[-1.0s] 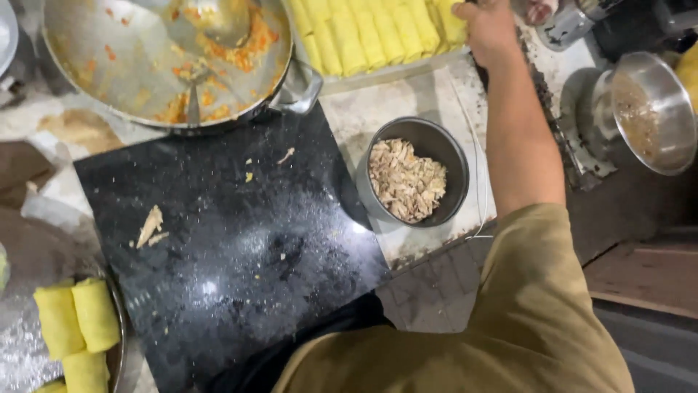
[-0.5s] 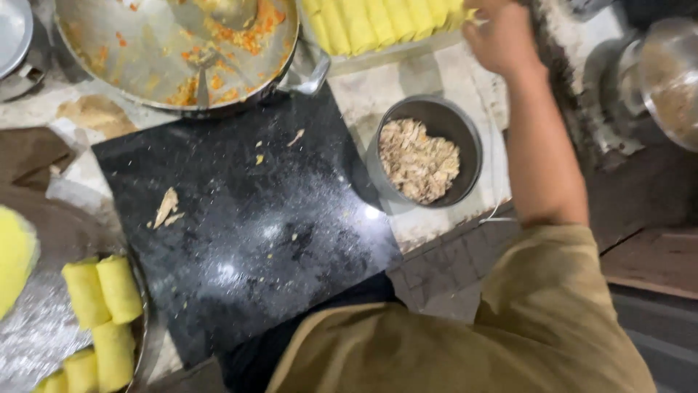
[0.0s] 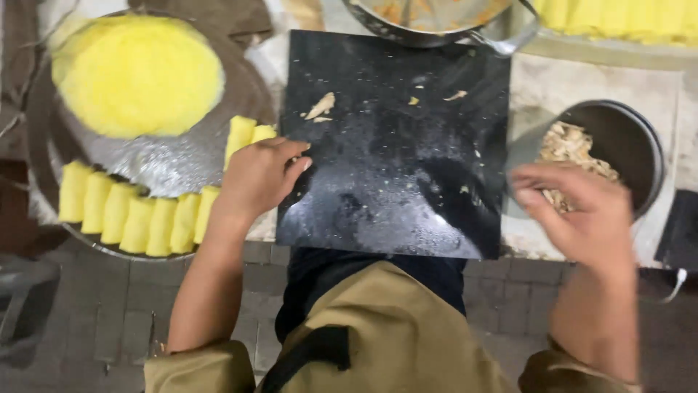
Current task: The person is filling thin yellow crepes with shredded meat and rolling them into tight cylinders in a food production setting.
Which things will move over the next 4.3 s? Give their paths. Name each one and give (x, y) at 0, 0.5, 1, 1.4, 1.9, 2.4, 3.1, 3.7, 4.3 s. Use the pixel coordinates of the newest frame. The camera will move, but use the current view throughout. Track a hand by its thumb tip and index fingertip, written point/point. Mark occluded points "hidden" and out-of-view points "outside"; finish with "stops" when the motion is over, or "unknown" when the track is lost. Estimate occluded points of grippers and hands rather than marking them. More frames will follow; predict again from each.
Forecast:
thin yellow crepe: (137, 76) (137, 76) (137, 76) (155, 75) (159, 85) (156, 93) (361, 177) (397, 161) (397, 158)
left hand: (306, 162)/(306, 147) (212, 149)/(222, 151) (115, 67)/(113, 71) (107, 68)/(117, 81) (107, 68)/(111, 77) (132, 110)/(130, 97) (315, 125)/(317, 116) (387, 129)/(391, 100) (365, 198)/(364, 173)
right hand: (518, 192)/(516, 177) (394, 175)/(386, 158) (249, 144)/(241, 133) (149, 63)/(138, 48) (116, 63)/(108, 53) (145, 68)/(144, 59) (402, 179)/(403, 161) (431, 170)/(433, 156) outside

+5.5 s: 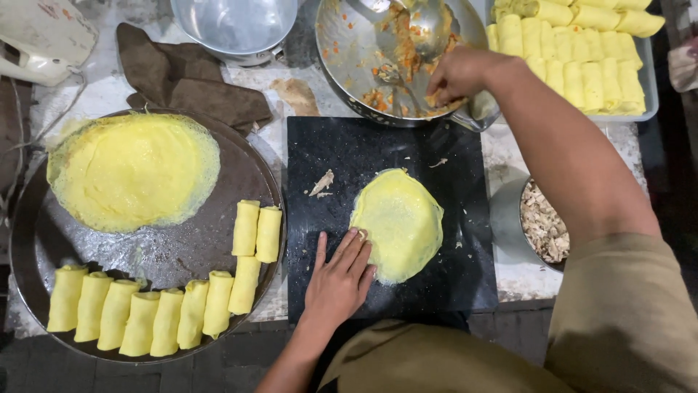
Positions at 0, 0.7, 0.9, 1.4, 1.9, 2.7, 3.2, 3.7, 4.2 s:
portion of orange vegetable filling: (435, 99) (427, 211) (402, 245) (397, 247) (391, 249) (384, 251) stops
left hand: (374, 266)/(371, 242) (374, 265)/(374, 246) (383, 260)/(384, 241) (394, 259)/(396, 245) (388, 261)/(397, 242) (396, 267)/(399, 244) (395, 264)/(394, 256) (388, 270)/(386, 260) (380, 267)/(378, 257)
right hand: (438, 105)/(429, 96) (445, 202)/(425, 198) (415, 247)/(401, 239) (398, 266)/(390, 252) (413, 262)/(411, 242) (550, 209)/(553, 183) (536, 214)/(529, 190) (539, 216)/(532, 191) (543, 203)/(549, 188)

